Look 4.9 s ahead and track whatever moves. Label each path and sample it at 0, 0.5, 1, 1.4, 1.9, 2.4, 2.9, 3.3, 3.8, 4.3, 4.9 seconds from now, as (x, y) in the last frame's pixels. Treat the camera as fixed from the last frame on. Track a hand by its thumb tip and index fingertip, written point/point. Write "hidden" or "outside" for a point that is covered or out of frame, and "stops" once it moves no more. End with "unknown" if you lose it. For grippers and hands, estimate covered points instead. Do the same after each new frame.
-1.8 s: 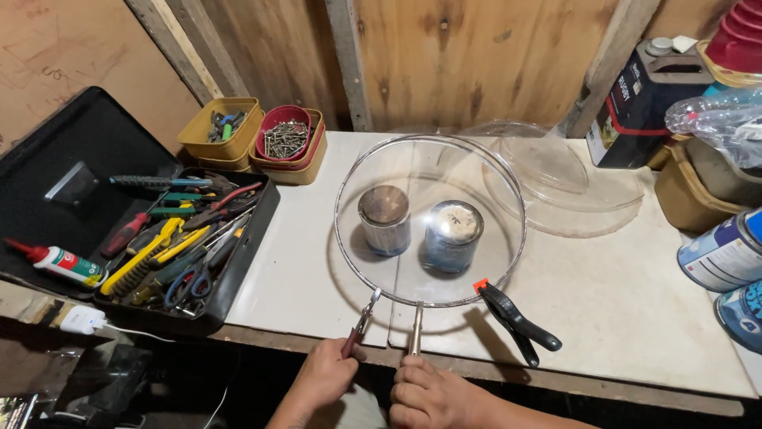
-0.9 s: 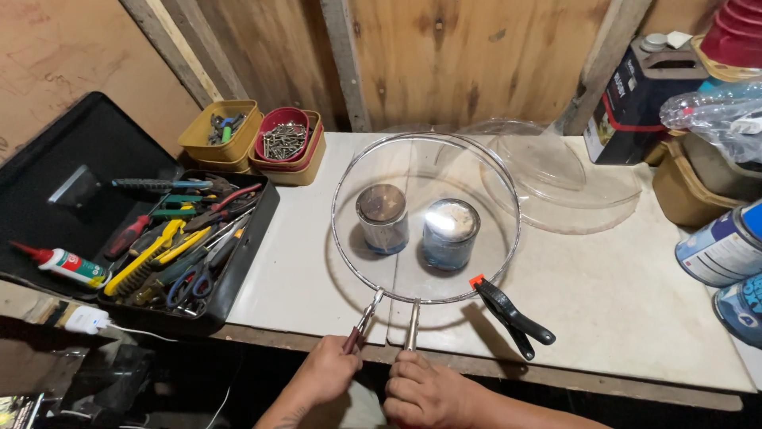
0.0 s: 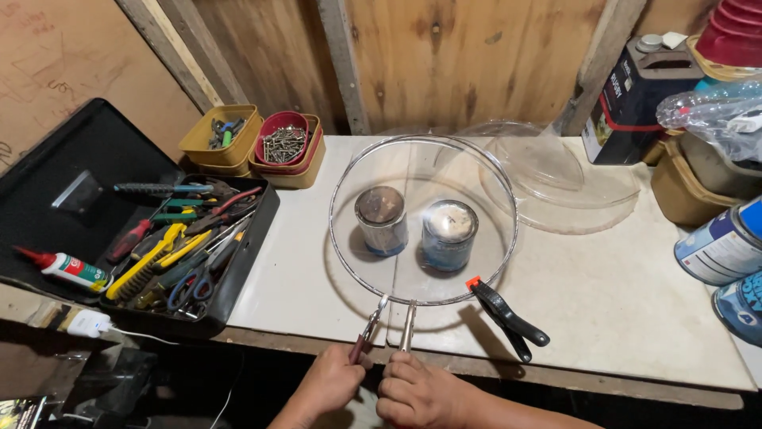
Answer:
red-handled pliers: (369, 330) (363, 325) (370, 329) (370, 328) (373, 329) (380, 330) (374, 329) (372, 325) (363, 323) (326, 305) (326, 286)
left hand: (358, 372)/(365, 373) (358, 363)/(347, 373) (358, 367)/(358, 370) (358, 369)/(363, 371) (368, 361)/(365, 371) (382, 365)/(372, 375) (364, 370)/(365, 377) (360, 364)/(360, 372) (354, 360)/(354, 367) (320, 337)/(321, 345) (386, 349)/(400, 353)
right hand: (383, 409)/(383, 405) (377, 404)/(374, 398) (372, 401)/(366, 397) (370, 404)/(362, 394) (371, 399)/(362, 393) (368, 398)/(367, 393) (373, 399)/(367, 397) (373, 398)/(369, 396) (372, 397)/(369, 396) (373, 400)/(368, 395) (375, 408)/(357, 390)

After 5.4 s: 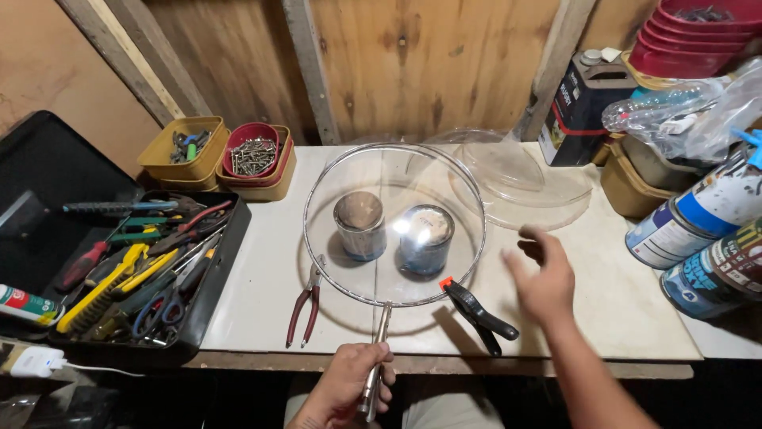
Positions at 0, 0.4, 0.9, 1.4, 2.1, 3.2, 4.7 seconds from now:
metal hoop with clear plastic cover: (395, 225) (394, 216) (386, 164) (350, 200) (397, 202) (386, 213) (385, 216)
silver locking pliers: (380, 347) (375, 348) (374, 346) (372, 349) (378, 344) (359, 337) (344, 351)
black spring clamp with orange tips: (474, 312) (468, 321) (479, 323) (477, 334) (470, 324) (456, 313) (447, 318)
left hand: (386, 342)/(392, 360) (384, 370)/(386, 366) (377, 373)/(386, 348) (376, 365)/(386, 346) (381, 372)/(386, 361) (372, 349)/(367, 353) (358, 398)/(367, 368)
right hand: (498, 259)/(518, 235) (467, 260)/(471, 247) (500, 273)/(509, 250) (499, 307)/(511, 286) (486, 256)/(495, 239) (401, 301)/(403, 302) (393, 292)/(399, 304)

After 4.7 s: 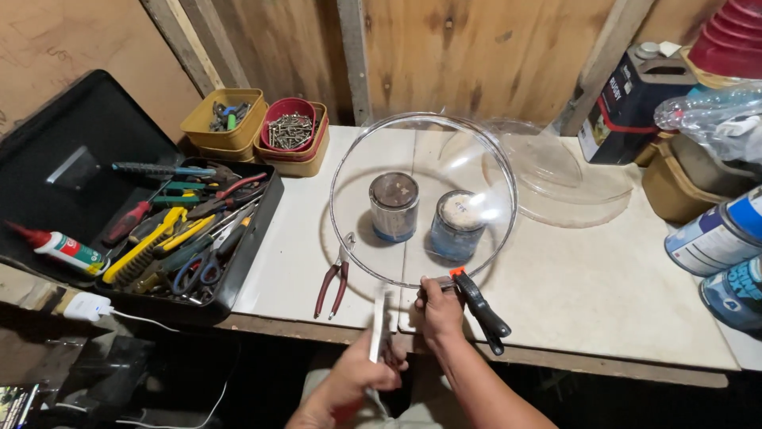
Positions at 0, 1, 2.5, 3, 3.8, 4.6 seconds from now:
silver locking pliers: (379, 328) (416, 323) (419, 321) (421, 320) (420, 320) (425, 308)
left hand: (391, 374)/(401, 346) (422, 366)/(423, 357) (423, 363)/(425, 360) (427, 364)/(427, 359) (425, 360)/(428, 356) (434, 322)/(416, 350)
right hand: (425, 277)/(430, 289) (427, 276)/(426, 287) (432, 277)/(424, 294) (432, 277)/(424, 293) (429, 280)/(423, 296) (422, 384)/(403, 379)

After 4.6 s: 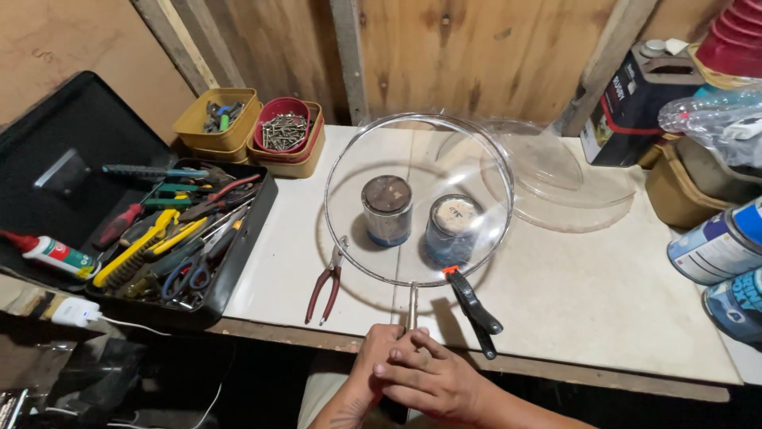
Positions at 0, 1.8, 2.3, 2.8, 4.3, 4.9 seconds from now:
metal hoop with clear plastic cover: (419, 200) (422, 232) (430, 206) (434, 208) (427, 218) (426, 208)
red-handled pliers: (330, 276) (380, 342) (388, 327) (387, 321) stops
silver locking pliers: (412, 316) (434, 353) (434, 344) (435, 335) (421, 313) (422, 310)
black spring clamp with orange tips: (472, 307) (501, 342) (520, 338) (506, 326) (479, 318) (482, 315)
left hand: (422, 330)/(403, 359) (374, 369)/(390, 351) (387, 351)/(398, 322) (386, 344)/(396, 326) (373, 347)/(385, 339) (378, 337)/(386, 310)
right hand: (405, 395)/(386, 390) (439, 422)/(430, 428) unknown

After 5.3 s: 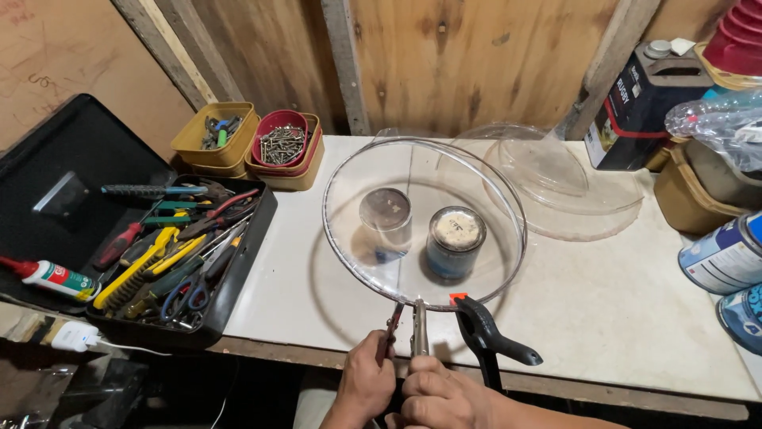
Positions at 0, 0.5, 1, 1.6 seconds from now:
left hand: (383, 357)/(390, 349) (383, 355)/(392, 327) (390, 359)/(396, 342) (393, 368)/(400, 359)

